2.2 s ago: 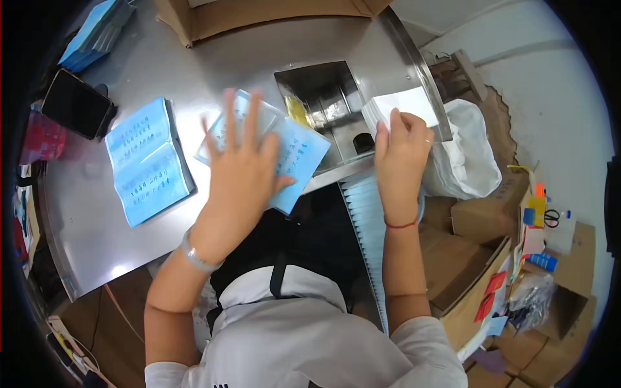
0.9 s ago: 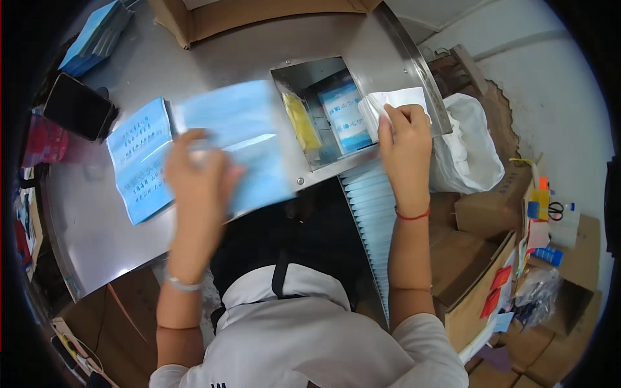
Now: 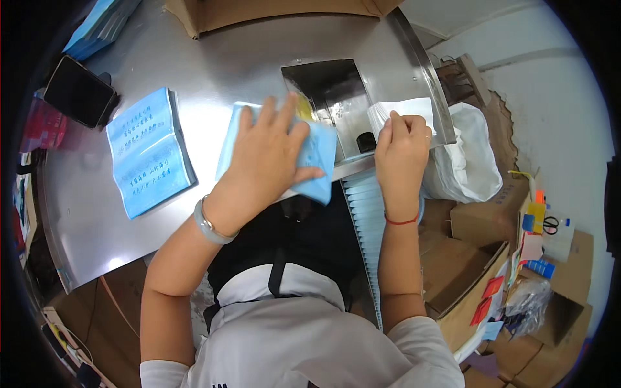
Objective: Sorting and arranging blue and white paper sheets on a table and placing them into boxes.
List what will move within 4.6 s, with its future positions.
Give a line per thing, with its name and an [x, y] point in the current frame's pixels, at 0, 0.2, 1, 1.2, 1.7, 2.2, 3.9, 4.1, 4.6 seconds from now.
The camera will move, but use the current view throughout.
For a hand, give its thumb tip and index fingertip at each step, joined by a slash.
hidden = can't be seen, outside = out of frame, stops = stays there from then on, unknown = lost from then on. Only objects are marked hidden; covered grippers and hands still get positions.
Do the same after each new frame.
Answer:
blue printed plastic sleeve: [278, 152] [288, 155] [286, 148] [300, 143] [350, 121] hidden hidden hidden hidden
blue printed plastic sleeve: [148, 152] [148, 152] [148, 152] [148, 152] [162, 136] [288, 158] [284, 147] [295, 120] [350, 122]
blue printed plastic sleeve: hidden hidden hidden hidden hidden [149, 152] [149, 152] [149, 152] [162, 135]
folded white tissues: hidden [407, 113] [278, 196] [304, 140] hidden hidden hidden hidden hidden
left hand: [308, 173]/[295, 140] [284, 199]/[269, 172] [256, 179]/[268, 149] [289, 182]/[323, 144] [158, 153]/[146, 148] [287, 183]/[281, 164] [257, 182]/[265, 142] [298, 188]/[338, 152] [155, 160]/[143, 153]
right hand: [385, 124]/[390, 112] [397, 135]/[401, 121] [295, 212]/[279, 196] [307, 144]/[302, 137] [382, 129]/[389, 120] [378, 125]/[384, 110] [300, 196]/[284, 172] [301, 139]/[300, 134] [384, 122]/[389, 114]

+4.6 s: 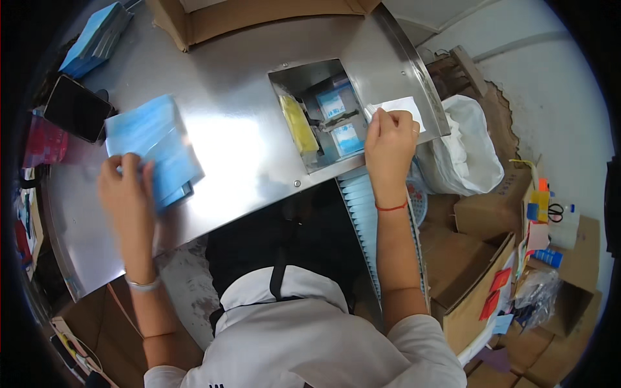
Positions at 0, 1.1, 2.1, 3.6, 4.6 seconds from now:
blue printed plastic sleeve: [155, 147] [267, 148] [304, 107] hidden hidden
long stack of white tissues: hidden hidden hidden [400, 43] [418, 126]
left hand: [151, 172]/[139, 165] [289, 170]/[263, 141] [255, 102]/[243, 37] [332, 20]/outside [375, 115]/[385, 65]
right hand: [373, 119]/[378, 110] [375, 124]/[381, 112] [308, 109]/[310, 102] [435, 106]/[479, 113] [438, 181]/[457, 179]

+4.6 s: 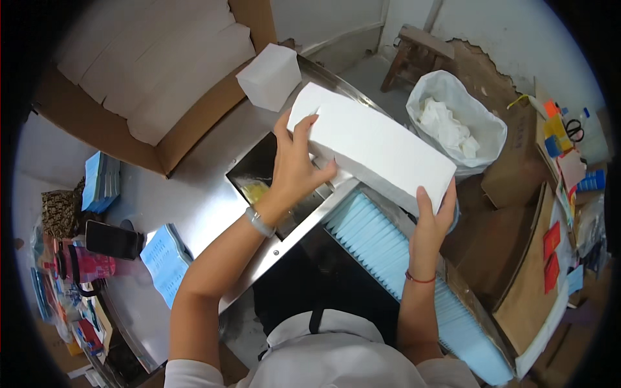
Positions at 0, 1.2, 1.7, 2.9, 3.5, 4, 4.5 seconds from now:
blue printed plastic sleeve: [166, 262] [166, 262] [166, 262] [177, 255] [265, 240] [260, 235] [260, 228]
long stack of white tissues: [372, 147] [313, 95] stops
short stack of white tissues: hidden [372, 141] [344, 149] stops
folded white tissues: hidden hidden hidden [346, 132] [308, 182] [243, 221] [268, 248]
left hand: [330, 161]/[311, 114] [306, 111]/[290, 113] [181, 276]/[165, 259] [183, 267]/[167, 249] [277, 259]/[262, 241] [265, 261]/[255, 238] [274, 252]/[250, 232]
right hand: [419, 189]/[445, 173] [361, 184]/[378, 142] [336, 153]/[339, 142] [340, 155]/[341, 141] [328, 202]/[308, 181] [315, 180]/[308, 163] [347, 160]/[340, 145]

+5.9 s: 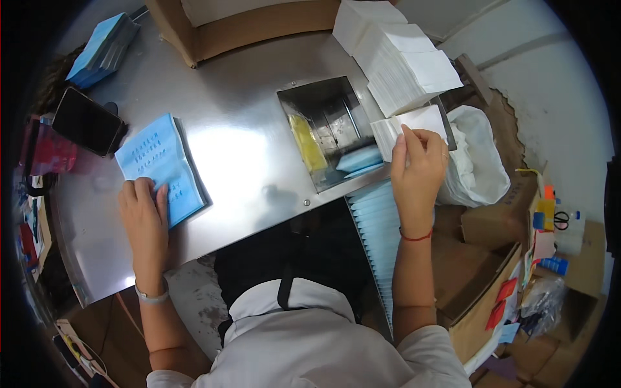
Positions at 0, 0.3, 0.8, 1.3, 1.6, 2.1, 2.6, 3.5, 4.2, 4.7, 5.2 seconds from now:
blue printed plastic sleeve: [161, 169] [289, 180] [273, 169] [281, 170] [296, 168] [329, 141] [329, 141] hidden hidden hidden hidden
blue printed plastic sleeve: hidden [161, 177] [161, 177] [161, 177] [161, 177] [161, 177] [156, 168] [284, 174] [296, 168] [349, 134] [349, 134]
blue printed plastic sleeve: hidden hidden hidden hidden hidden hidden hidden [163, 177] [163, 177] [161, 170] [293, 178]
folded white tissues: [419, 124] [418, 127] [275, 181] hidden hidden hidden hidden hidden hidden hidden hidden
folded white tissues: hidden hidden hidden [412, 125] [285, 211] hidden hidden hidden hidden hidden hidden
folded white tissues: hidden hidden hidden hidden hidden hidden hidden [408, 133] [291, 196] hidden hidden
left hand: [156, 188]/[144, 175] [280, 199]/[272, 185] [280, 209]/[278, 192] [309, 192]/[291, 159] [270, 203]/[285, 165] [235, 204]/[229, 184] [168, 183]/[153, 176] [278, 201]/[282, 179] [269, 199]/[286, 160] [170, 185]/[152, 171] [296, 210]/[287, 181]
right hand: [400, 140]/[407, 127] [414, 144]/[418, 125] [304, 180]/[293, 158] [404, 142]/[408, 123] [315, 203]/[301, 184] [361, 133]/[368, 120] [399, 142]/[400, 130] [391, 144]/[396, 131] [295, 214]/[282, 194] [375, 136]/[379, 126] [398, 155]/[395, 133]

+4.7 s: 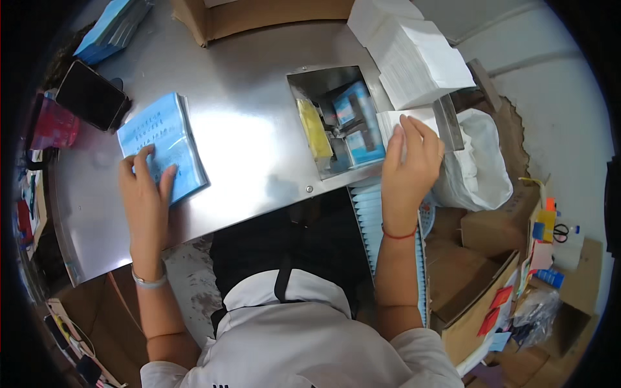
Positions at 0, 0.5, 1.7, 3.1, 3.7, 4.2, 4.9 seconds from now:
blue printed plastic sleeve: [162, 147] [297, 164] [307, 155] hidden hidden hidden hidden
blue printed plastic sleeve: hidden [161, 156] [161, 156] [287, 148] [313, 160] [311, 114] [369, 138]
blue printed plastic sleeve: hidden hidden hidden [194, 140] [194, 140] [194, 140] [257, 157]
left hand: [170, 163]/[153, 149] [298, 197]/[291, 166] [273, 179]/[287, 139] [273, 191]/[269, 169] [300, 194]/[296, 161] [313, 203]/[337, 175] [258, 183]/[255, 159]
right hand: [384, 128]/[389, 119] [406, 148]/[405, 126] [299, 195]/[292, 180] [301, 154]/[292, 136] [437, 74]/[439, 63] [316, 131]/[319, 129] [430, 72]/[441, 61]

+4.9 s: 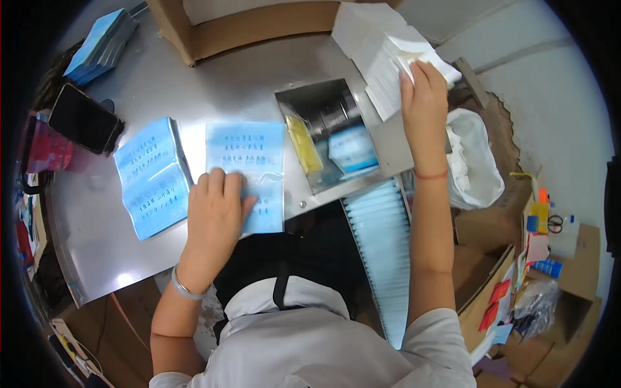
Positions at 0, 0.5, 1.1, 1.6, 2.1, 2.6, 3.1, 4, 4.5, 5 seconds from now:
blue printed plastic sleeve: [244, 176] [284, 174] [271, 170] [276, 161] [289, 168] [327, 137] [327, 137] hidden hidden hidden
blue printed plastic sleeve: [153, 178] [153, 178] [153, 178] [153, 178] [153, 178] [152, 173] [291, 185] [295, 171] [289, 168] [347, 141]
long stack of white tissues: [408, 76] [395, 105] [400, 127] stops
folded white tissues: hidden [419, 90] [271, 164] hidden hidden hidden hidden hidden hidden hidden
folded white tissues: hidden hidden hidden [415, 91] [285, 207] hidden hidden hidden hidden hidden
folded white tissues: hidden hidden hidden hidden hidden hidden [420, 127] [282, 189] hidden hidden
left hand: [247, 201]/[242, 178] [290, 209]/[284, 186] [263, 204]/[253, 165] [285, 184]/[276, 147] [267, 197]/[278, 158] [170, 185]/[150, 173] [278, 204]/[278, 186] [291, 203]/[270, 164] [275, 192]/[304, 157] [272, 192]/[278, 177]
right hand: [408, 79]/[419, 67] [409, 95]/[411, 84] [274, 177]/[270, 162] [397, 103]/[402, 100] [304, 201]/[291, 185] [388, 108]/[393, 97] [407, 146]/[401, 124] [411, 136]/[411, 125] [297, 172]/[296, 161] [328, 204]/[336, 206]

